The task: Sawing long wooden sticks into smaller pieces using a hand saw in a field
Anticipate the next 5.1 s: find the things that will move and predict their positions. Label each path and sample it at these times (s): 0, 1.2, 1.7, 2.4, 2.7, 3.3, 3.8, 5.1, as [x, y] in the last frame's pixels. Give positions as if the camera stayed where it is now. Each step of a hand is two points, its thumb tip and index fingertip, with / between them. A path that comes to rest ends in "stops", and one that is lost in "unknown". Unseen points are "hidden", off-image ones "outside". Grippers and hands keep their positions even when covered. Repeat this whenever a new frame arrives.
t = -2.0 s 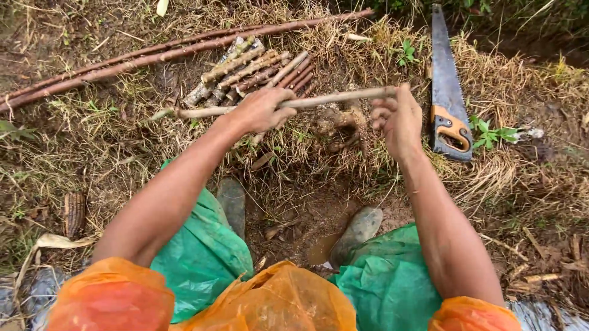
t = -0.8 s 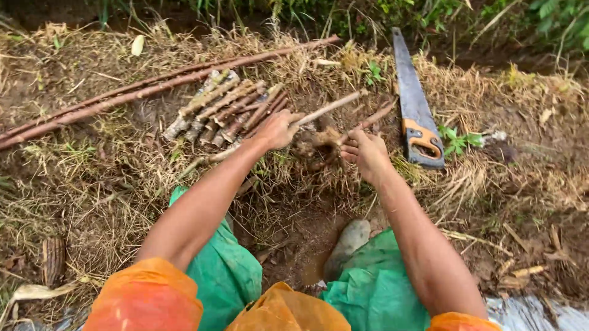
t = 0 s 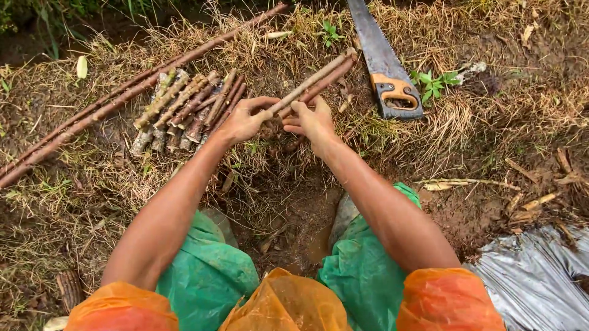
hand saw with orange and black handle: [382, 61] [382, 61] [382, 61] [382, 61] [382, 61] [384, 61] [377, 64] [320, 135]
short reddish-brown stick: [318, 86] [316, 90] [318, 91] [318, 88] [342, 85] [382, 76] stops
left hand: [269, 113]/[279, 101] [259, 117]/[271, 103] [262, 115]/[273, 103] [272, 111]/[272, 106] [270, 109]/[266, 110] [289, 99]/[289, 98] [295, 105]/[292, 102] [290, 106]/[293, 104]
right hand: [294, 100]/[300, 102] [291, 109]/[297, 105] [292, 106]/[296, 103] [292, 102]/[296, 102] [319, 96]/[323, 98] [388, 126]/[398, 110] [370, 119]/[375, 111] [335, 191]/[340, 199]

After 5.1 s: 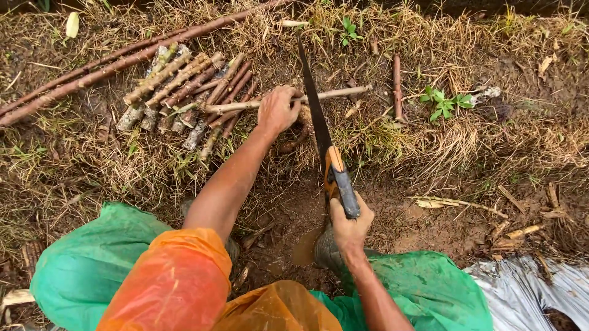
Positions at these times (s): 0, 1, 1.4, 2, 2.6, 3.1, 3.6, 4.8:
hand saw with orange and black handle: [324, 140] [317, 148] [314, 151] [310, 160] [309, 152] [310, 132] [312, 161] [314, 168]
left hand: [296, 103]/[299, 101] [296, 101]/[294, 101] [292, 95]/[291, 103] [298, 96]/[293, 107] [293, 99]/[292, 107] [296, 99]/[294, 111] [296, 99]/[294, 108] [300, 112]/[291, 117]
right hand: [332, 201]/[335, 211] [324, 208]/[328, 216] [316, 211]/[322, 224] [305, 224]/[309, 236] [307, 214]/[305, 219] [303, 191]/[299, 201] [308, 225]/[307, 228] [313, 230]/[315, 242]

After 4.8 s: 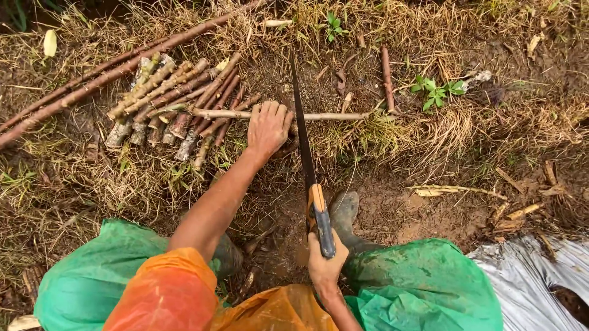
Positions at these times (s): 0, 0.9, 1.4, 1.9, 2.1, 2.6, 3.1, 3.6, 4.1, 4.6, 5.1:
hand saw with orange and black handle: [309, 170] [308, 170] [305, 151] [309, 164] [311, 162] [315, 170] [312, 169] [312, 178] [310, 177] [320, 210] [323, 199]
left hand: [291, 114]/[282, 119] [285, 105]/[284, 113] [284, 105]/[282, 111] [295, 123]/[288, 126] [297, 123]/[290, 125] [296, 126]/[294, 123] [297, 121]/[290, 126] [297, 118]/[291, 123] [295, 112]/[289, 117] [294, 121]/[289, 128] [298, 115]/[288, 115]
right hand: [313, 233]/[316, 244] [307, 235]/[310, 246] [307, 212]/[305, 223] [306, 229]/[309, 239] [310, 228]/[312, 240] [316, 234]/[316, 245] [307, 233]/[313, 247] [308, 245]/[313, 257] [306, 239]/[312, 251] [323, 285]/[328, 299] [331, 268]/[334, 284]

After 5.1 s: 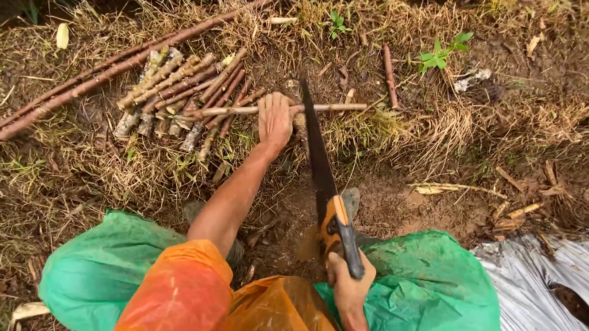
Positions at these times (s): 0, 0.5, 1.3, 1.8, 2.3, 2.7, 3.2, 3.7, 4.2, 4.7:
hand saw with orange and black handle: [325, 184] [315, 160] [312, 152] [313, 142] [313, 143] [336, 138] [343, 42] stops
long pale wooden stick: [273, 109] [274, 111] [274, 112] [275, 113] [276, 115] [278, 114] [274, 117] [283, 114] [244, 119] [243, 118]
short pale stick piece: hidden hidden hidden hidden hidden hidden hidden hidden [351, 126] [376, 104]
left hand: [301, 107]/[292, 107] [299, 110]/[291, 112] [301, 116]/[294, 112] stops
right hand: [332, 253]/[335, 269] [315, 225]/[321, 239] [310, 217]/[309, 230] [311, 207]/[317, 220] [309, 205]/[310, 220] [327, 199]/[328, 208] [345, 96]/[358, 77] [310, 117]/[320, 117] [328, 109]/[334, 116] [365, 103]/[365, 103]

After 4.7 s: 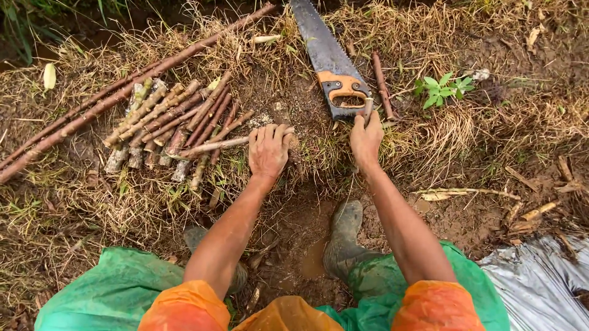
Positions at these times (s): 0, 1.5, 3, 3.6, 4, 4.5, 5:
short reddish-brown stick: [382, 85] [379, 81] [364, 82] [338, 168] [314, 180] [295, 189] [287, 187]
short pale stick piece: [367, 118] [390, 97] [383, 105] [358, 201] [334, 209] [313, 201] [306, 202]
left hand: [292, 137]/[283, 129] [290, 135]/[284, 128] [291, 134]/[284, 127] [277, 145]/[275, 127] [264, 180]/[265, 163] [283, 188]/[287, 173] [283, 187]/[282, 170]
right hand: [355, 118]/[355, 117] [379, 105]/[389, 102] [371, 115]/[376, 114] [341, 193]/[337, 195] [312, 203]/[312, 208] [296, 218]/[301, 221] [288, 219]/[293, 220]

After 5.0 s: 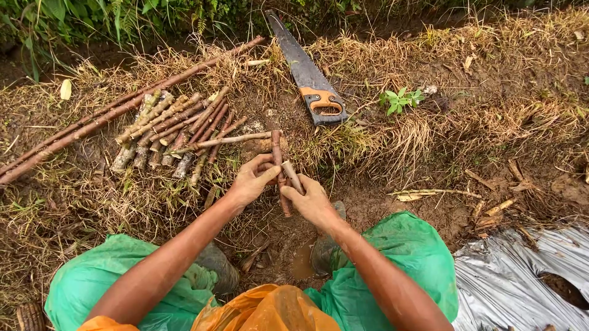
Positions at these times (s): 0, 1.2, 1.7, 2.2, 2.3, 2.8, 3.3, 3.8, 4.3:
long pale wooden stick: [228, 140] [228, 140] [228, 140] [228, 140] [228, 140] [228, 140] [232, 142] [243, 128] [272, 136]
short reddish-brown stick: [280, 173] [289, 185] [285, 184] [202, 139] [188, 130] [194, 123] [180, 127] stops
short pale stick piece: [296, 182] [299, 186] [295, 184] [213, 136] [198, 128] [203, 121] [195, 122] stops
left hand: [277, 168]/[275, 157] [289, 186]/[287, 171] [292, 191]/[284, 171] [219, 146]/[211, 126] [203, 135]/[193, 120] [193, 127]/[187, 111] [231, 150]/[225, 140] [228, 131]/[234, 128] [246, 155]/[247, 159]
right hand: [282, 189]/[286, 193] [293, 182]/[296, 165] [289, 181]/[287, 165] [246, 146]/[253, 129] [248, 141]/[252, 129] [232, 149]/[234, 126] [250, 147]/[254, 132] [249, 151]/[252, 136] [277, 152]/[278, 132]

